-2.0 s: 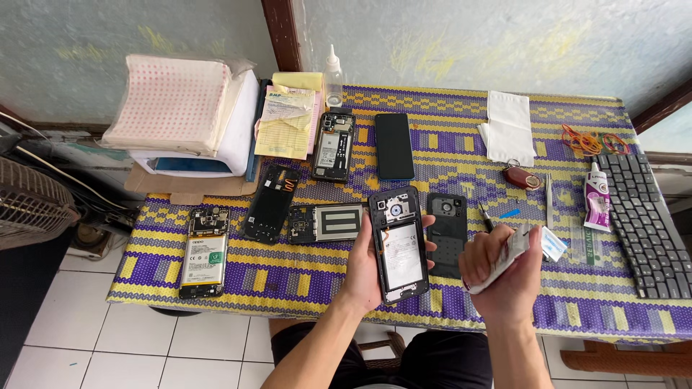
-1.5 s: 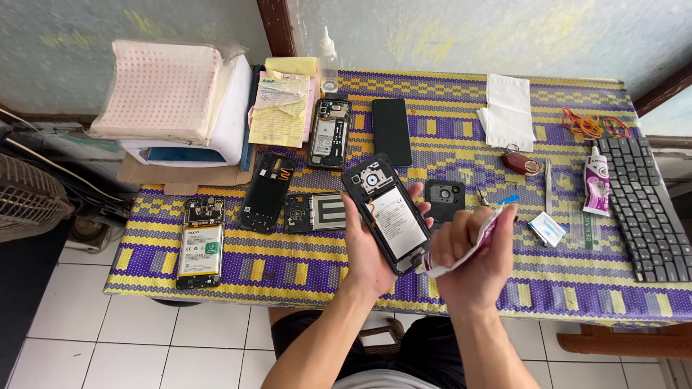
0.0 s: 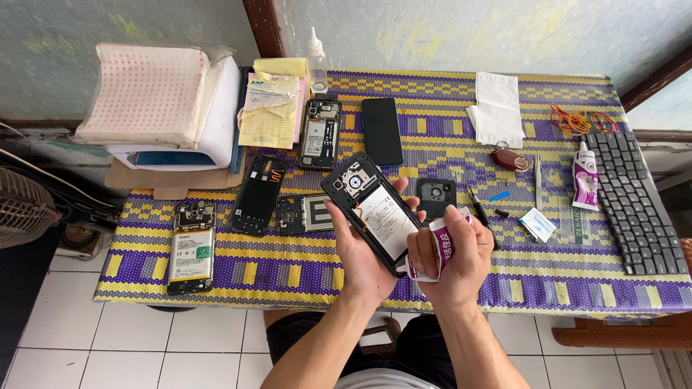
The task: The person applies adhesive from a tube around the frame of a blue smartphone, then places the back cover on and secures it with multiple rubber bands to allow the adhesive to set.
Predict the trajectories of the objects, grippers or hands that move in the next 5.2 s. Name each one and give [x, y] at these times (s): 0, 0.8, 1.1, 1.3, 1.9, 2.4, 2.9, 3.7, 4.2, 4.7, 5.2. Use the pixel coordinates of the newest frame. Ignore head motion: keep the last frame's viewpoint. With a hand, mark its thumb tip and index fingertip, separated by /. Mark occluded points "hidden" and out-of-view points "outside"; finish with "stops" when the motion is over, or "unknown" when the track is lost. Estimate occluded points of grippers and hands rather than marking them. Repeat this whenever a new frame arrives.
squeezed purple and white adhesive tube: [441, 245] [439, 248] [439, 248] [439, 249] [441, 249] [445, 250] [448, 248] [453, 245] [456, 243] [460, 242] [464, 240]
right hand: [450, 216]/[445, 252] [439, 222]/[440, 253] [439, 223]/[439, 253] [438, 224]/[439, 252] [435, 226]/[443, 259] [439, 225]/[450, 260] [441, 222]/[455, 259] [446, 221]/[463, 257] [449, 219]/[465, 254] [454, 217]/[469, 252] [458, 217]/[471, 251]

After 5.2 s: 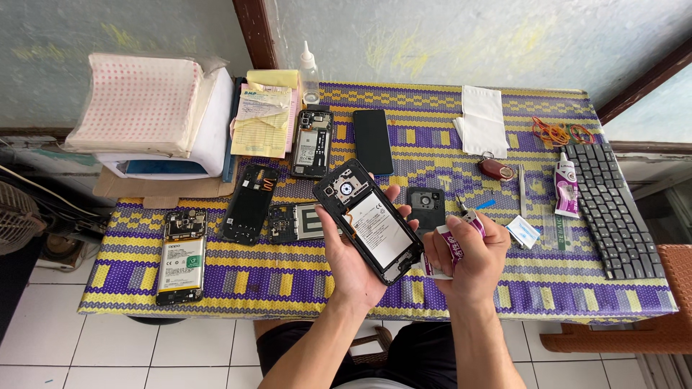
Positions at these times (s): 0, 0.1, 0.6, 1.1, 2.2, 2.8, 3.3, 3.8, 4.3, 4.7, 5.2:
squeezed purple and white adhesive tube: [453, 245] [453, 245] [457, 243] [462, 242] [470, 235] [474, 233] [475, 231] [472, 231] [467, 231] stops
left hand: [318, 211]/[372, 190] [317, 211]/[373, 189] [317, 209]/[372, 187] [316, 209]/[375, 187] [318, 209]/[377, 189] [318, 207]/[378, 190] [320, 206]/[380, 189] [325, 200]/[388, 189] [332, 193]/[393, 194] stops
right hand: [447, 223]/[460, 255] [447, 224]/[462, 256] [452, 222]/[467, 254] [456, 220]/[472, 251] [466, 214]/[481, 245] [472, 211]/[486, 241] [471, 208]/[488, 239] [467, 209]/[486, 237] [461, 210]/[478, 236] stops

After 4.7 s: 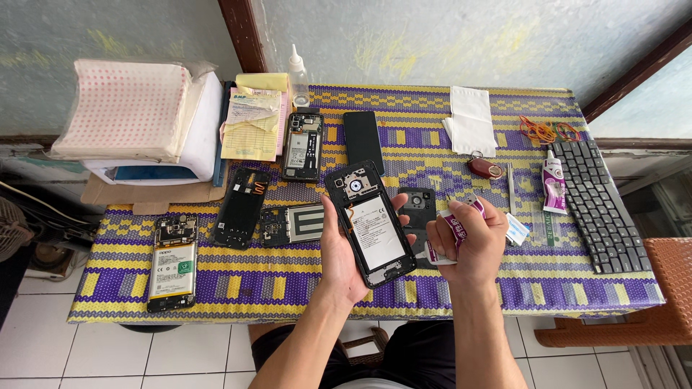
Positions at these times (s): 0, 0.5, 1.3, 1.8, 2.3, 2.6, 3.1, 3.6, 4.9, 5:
opened smartphone with exposed white battery: [370, 224] [371, 226] [373, 228] [375, 231] [376, 232] [377, 233] [378, 234] [379, 236] stops
left hand: [323, 196]/[380, 195] [324, 196]/[380, 194] [325, 198]/[386, 199] [328, 200]/[390, 203] [329, 204]/[393, 206] [331, 204]/[393, 205] [334, 205]/[398, 204] [335, 206]/[398, 208] [338, 208]/[403, 211] [337, 207]/[404, 211]

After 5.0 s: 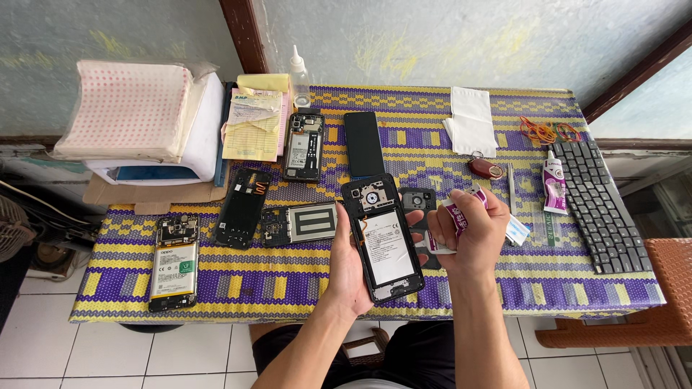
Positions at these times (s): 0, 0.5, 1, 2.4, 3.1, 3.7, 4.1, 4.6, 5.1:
opened smartphone with exposed white battery: [383, 238] [384, 239] [385, 239] [389, 245] [390, 248] [392, 251] stops
squeezed purple and white adhesive tube: [457, 219] [458, 217] [458, 215] [459, 209] [461, 207] [461, 206] [461, 205] [460, 202] [459, 200]
left hand: [338, 207]/[404, 210] [340, 206]/[406, 209] [342, 208]/[405, 209] [346, 213]/[415, 214] [349, 215]/[416, 216] [352, 217]/[418, 222] [351, 218]/[421, 225] stops
right hand: [451, 197]/[466, 227] [452, 195]/[468, 222] [452, 192]/[468, 220] [456, 187]/[476, 220] [457, 186]/[480, 217] [457, 184]/[480, 216] [458, 184]/[478, 213] [459, 181]/[473, 178] [459, 178]/[473, 184]

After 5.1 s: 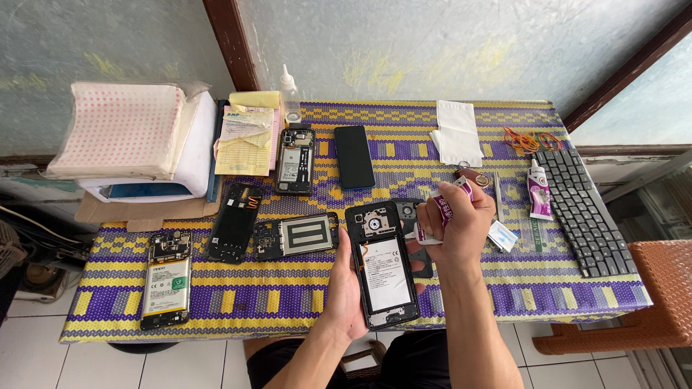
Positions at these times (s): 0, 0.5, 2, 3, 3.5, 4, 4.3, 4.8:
squeezed purple and white adhesive tube: [443, 210] [444, 207] [444, 201] [442, 197] [442, 194] [442, 191] [440, 189] [439, 186]
right hand: [443, 189]/[456, 194] [442, 188]/[457, 212] [440, 181]/[461, 212] [439, 176]/[457, 205] [439, 173]/[456, 204] [438, 170]/[456, 201] stops

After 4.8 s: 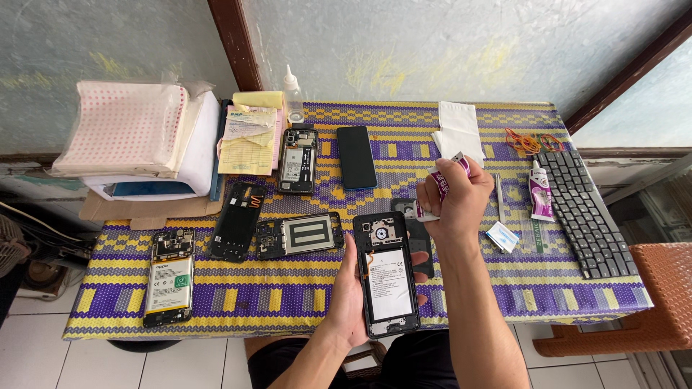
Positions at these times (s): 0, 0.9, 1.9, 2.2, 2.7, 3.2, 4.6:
opened smartphone with exposed white battery: [386, 274] [387, 275] [388, 275] [388, 275] [375, 278] [360, 255] [370, 243]
squeezed purple and white adhesive tube: [441, 187] [441, 184] [435, 185] [437, 185] [469, 169] [437, 257] [378, 264]
left hand: [348, 240]/[415, 246] [351, 240]/[416, 247] [352, 240]/[416, 248] [351, 241]/[416, 247] [344, 246]/[403, 252] [340, 227]/[385, 229] [355, 219]/[375, 237]
right hand: [437, 167]/[457, 196] [438, 164]/[455, 194] [431, 163]/[451, 195] [433, 166]/[452, 195] [447, 157]/[449, 143] [446, 241]/[436, 265] [366, 243]/[375, 271]

